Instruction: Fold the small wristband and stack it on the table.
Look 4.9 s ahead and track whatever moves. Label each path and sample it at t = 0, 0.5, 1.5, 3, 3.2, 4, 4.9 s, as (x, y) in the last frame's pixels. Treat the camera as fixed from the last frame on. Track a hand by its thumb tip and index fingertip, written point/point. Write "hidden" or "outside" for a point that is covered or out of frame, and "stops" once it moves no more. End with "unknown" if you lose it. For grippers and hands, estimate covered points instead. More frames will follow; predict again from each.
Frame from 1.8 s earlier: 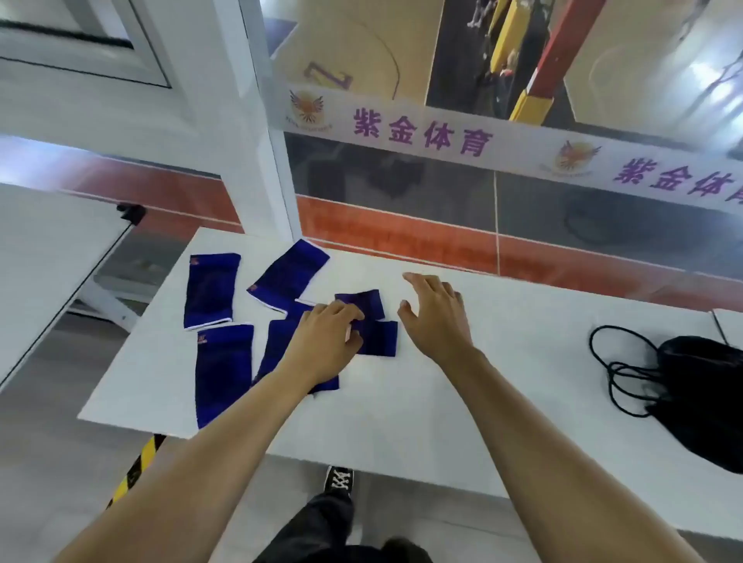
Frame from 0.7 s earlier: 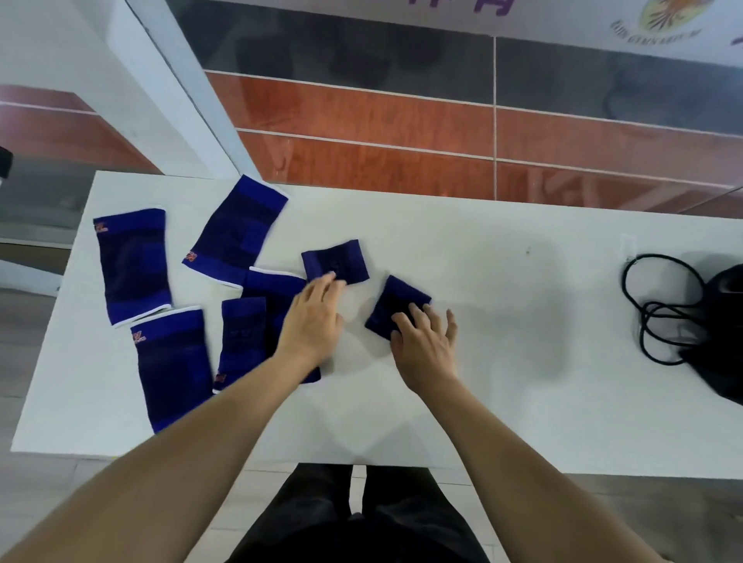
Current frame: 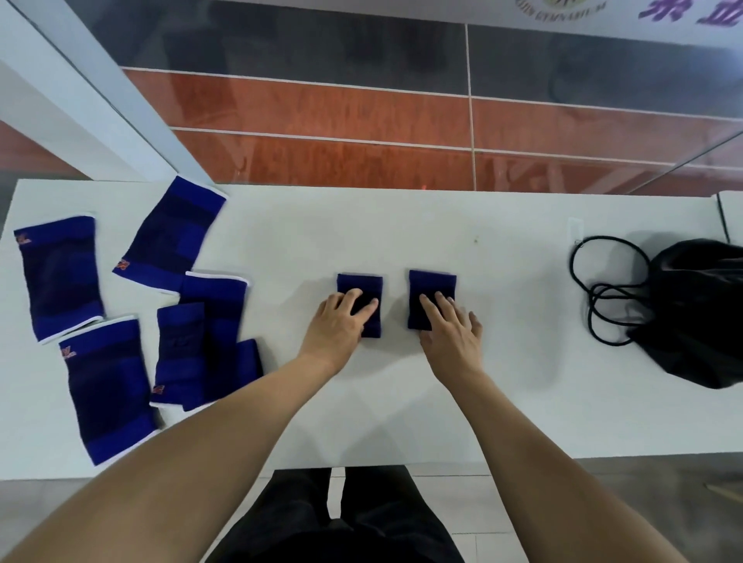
small blue wristband: (432, 300) (443, 301) (448, 301) (448, 305) (446, 308) (446, 308) (439, 303)
small blue wristband: (360, 304) (380, 301) (440, 299) (445, 306) (442, 311) (445, 307) (439, 302)
left hand: (357, 322)/(370, 294) (362, 320)/(363, 303) (428, 319)/(424, 312) (423, 323)/(432, 304) (418, 327)/(425, 308) (427, 309)/(443, 291) (428, 298)/(433, 267)
right hand: (428, 331)/(427, 295) (435, 324)/(436, 308) (467, 314)/(469, 315) (464, 338)/(461, 318) (460, 334)/(460, 326) (465, 310)/(476, 311) (464, 310)/(463, 284)

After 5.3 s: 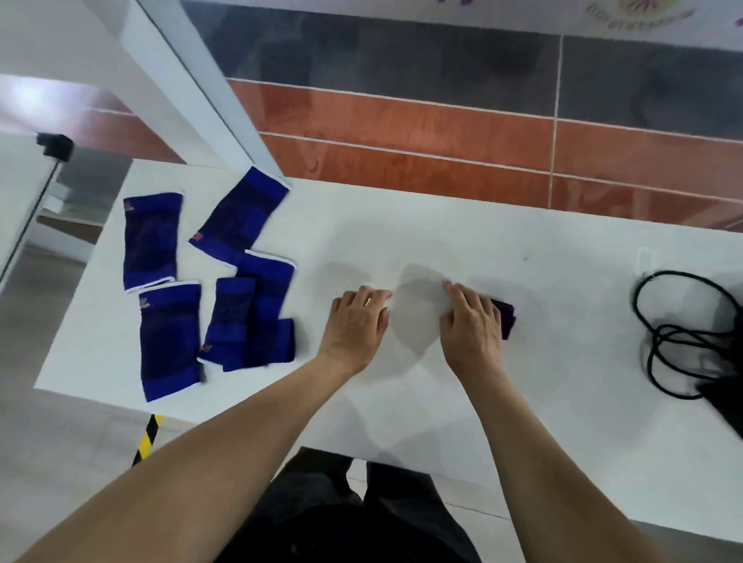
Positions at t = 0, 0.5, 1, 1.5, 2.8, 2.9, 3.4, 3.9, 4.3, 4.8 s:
small blue wristband: (268, 342) (268, 342) (268, 343) (331, 317) (369, 314) stops
small blue wristband: (232, 312) (232, 312) (232, 312) (232, 312) (232, 312) (232, 312) (233, 308) (244, 308) (333, 314) (365, 313)
left hand: (378, 310)/(382, 295) (243, 341)/(235, 320) (231, 354)/(230, 321) (249, 347)/(252, 318) (329, 367)/(339, 332) (313, 355)/(323, 325) (231, 353)/(236, 333) (221, 330)/(227, 318) (308, 308)/(310, 285) (342, 306)/(343, 286)
right hand: (449, 313)/(446, 284) (316, 333)/(310, 319) (280, 348)/(281, 330) (350, 320)/(356, 290) (368, 331)/(373, 307) (368, 328)/(374, 306) (256, 330)/(265, 325) (260, 327)/(262, 316) (347, 332)/(350, 330) (378, 330)/(382, 332)

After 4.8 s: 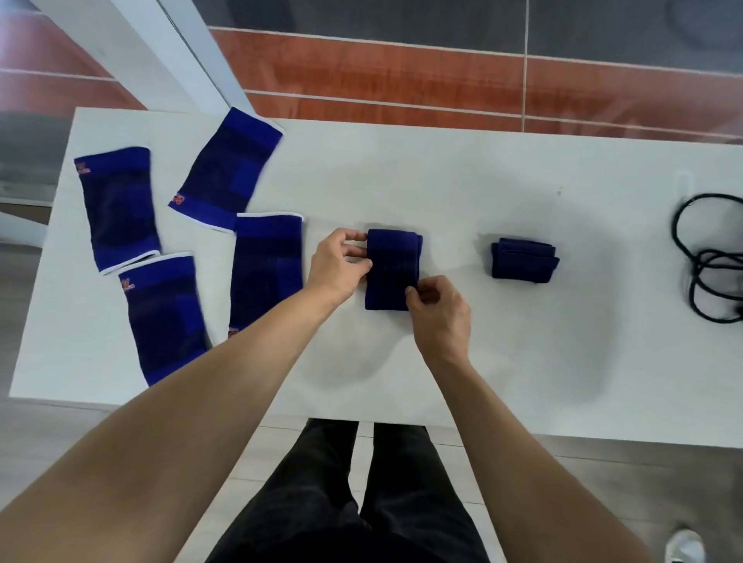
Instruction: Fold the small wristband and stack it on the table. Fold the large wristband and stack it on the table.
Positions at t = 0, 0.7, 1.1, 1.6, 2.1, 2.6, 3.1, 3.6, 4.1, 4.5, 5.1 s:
small blue wristband: (397, 272) (398, 271) (400, 269) (401, 271) (406, 273) (416, 286) (419, 285) (423, 277) (453, 253) stops
small blue wristband: (392, 269) (398, 270) (400, 269) (401, 270) (405, 274) (416, 285) (419, 284) (423, 276) (453, 251) stops
large blue white-edged wristband: (267, 274) (267, 274) (267, 274) (267, 274) (267, 274) (267, 274) (267, 274) (267, 274) (267, 274) (267, 274) (286, 278)
left hand: (367, 264)/(365, 241) (384, 282)/(388, 260) (382, 309)/(383, 277) (377, 315)/(386, 280) (387, 291)/(387, 280) (394, 273)/(383, 294) (401, 283)/(408, 263) (409, 275)/(420, 248) (433, 251)/(447, 223) (379, 263)/(380, 231) (296, 342)/(294, 306)
right hand: (413, 286)/(417, 288) (420, 293)/(417, 280) (418, 294)/(417, 278) (416, 302)/(416, 282) (423, 303)/(424, 296) (438, 284)/(437, 303) (436, 285)/(447, 296) (459, 280)/(447, 261) (483, 254)/(472, 234) (473, 258)/(467, 233) (356, 316)/(341, 289)

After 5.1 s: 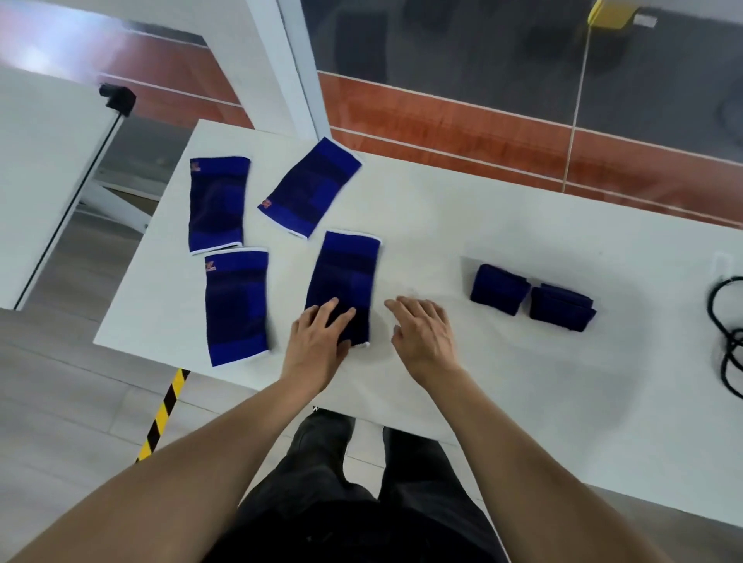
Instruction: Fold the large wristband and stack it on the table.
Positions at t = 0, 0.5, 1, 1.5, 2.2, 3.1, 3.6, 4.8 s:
large blue white-edged wristband: (344, 286) (365, 288) (364, 282) (394, 272) (394, 272) (394, 272) (398, 273) (403, 272)
large blue white-edged wristband: (310, 188) (310, 188) (310, 188) (316, 215) (325, 271) (392, 267) (396, 273) (403, 272)
left hand: (342, 343)/(346, 311) (282, 322)/(286, 300) (259, 283)/(270, 262) (305, 286)/(315, 258) (305, 256)/(290, 235) (370, 241)/(372, 236) (373, 241)/(380, 235) (238, 343)/(229, 307)
right hand: (401, 329)/(392, 302) (387, 332)/(385, 303) (346, 311)/(355, 276) (380, 298)/(384, 284) (339, 306)/(346, 302) (407, 311)/(418, 293) (412, 319)/(421, 287) (327, 314)/(324, 283)

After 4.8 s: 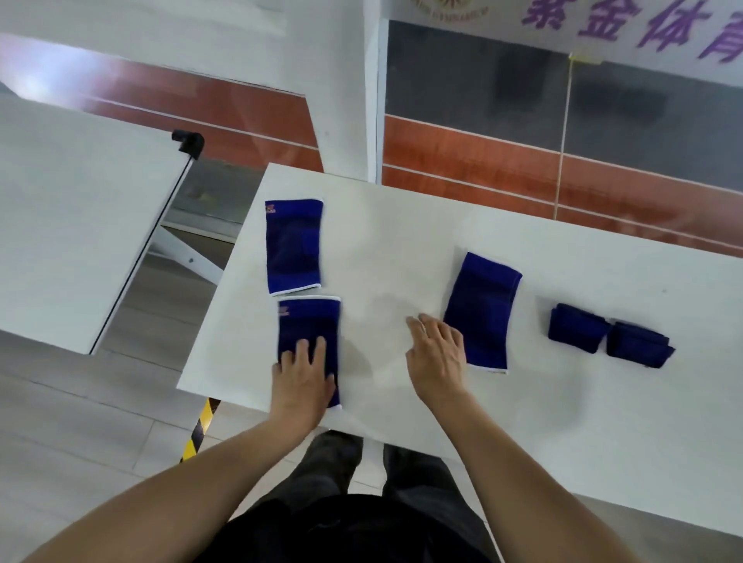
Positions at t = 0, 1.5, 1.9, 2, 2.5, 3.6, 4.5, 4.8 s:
large blue white-edged wristband: (309, 349) (407, 301) (407, 301) (407, 301) (407, 301) (407, 301) (400, 303) (376, 326)
large blue white-edged wristband: (294, 246) (288, 319) (291, 330) (295, 333) (322, 301) (406, 299) (399, 301) (376, 324)
left hand: (327, 385)/(315, 348) (250, 342)/(249, 331) (237, 322)/(240, 299) (239, 324)/(240, 297) (289, 255)/(297, 251) (401, 244)/(404, 242) (365, 350)/(375, 324) (350, 356)/(357, 345)
right hand: (418, 355)/(412, 324) (331, 345)/(328, 323) (328, 360)/(333, 350) (336, 365)/(344, 355) (355, 345)/(361, 349) (422, 356)/(426, 330) (410, 353)/(410, 338) (386, 382)/(395, 358)

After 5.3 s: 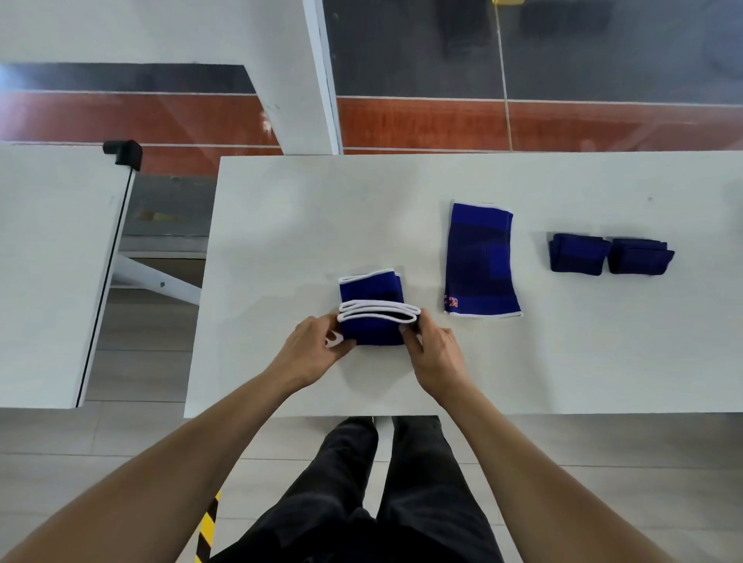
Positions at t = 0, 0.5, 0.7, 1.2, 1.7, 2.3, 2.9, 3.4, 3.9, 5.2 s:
large blue white-edged wristband: (479, 260) (479, 260) (479, 260) (479, 260) (481, 259) (479, 262) (483, 268) (498, 286) (506, 298) (505, 297)
large blue white-edged wristband: (479, 260) (479, 260) (479, 260) (479, 260) (481, 259) (479, 262) (483, 267) (498, 285) (506, 297) (505, 296)
left hand: (355, 338)/(353, 323) (347, 304)/(336, 302) (366, 323)/(366, 301) (369, 324)/(373, 285) (452, 307)/(456, 279) (464, 314)/(465, 301) (465, 308)/(473, 302) (473, 300)/(463, 307) (477, 292)/(463, 304) (364, 317)/(357, 289)
right hand: (406, 323)/(405, 319) (402, 308)/(412, 303) (401, 312)/(414, 291) (407, 315)/(399, 291) (503, 318)/(506, 286) (520, 329)/(512, 289) (514, 305)/(513, 279) (530, 291)/(529, 298) (534, 293)/(542, 295) (439, 321)/(436, 303)

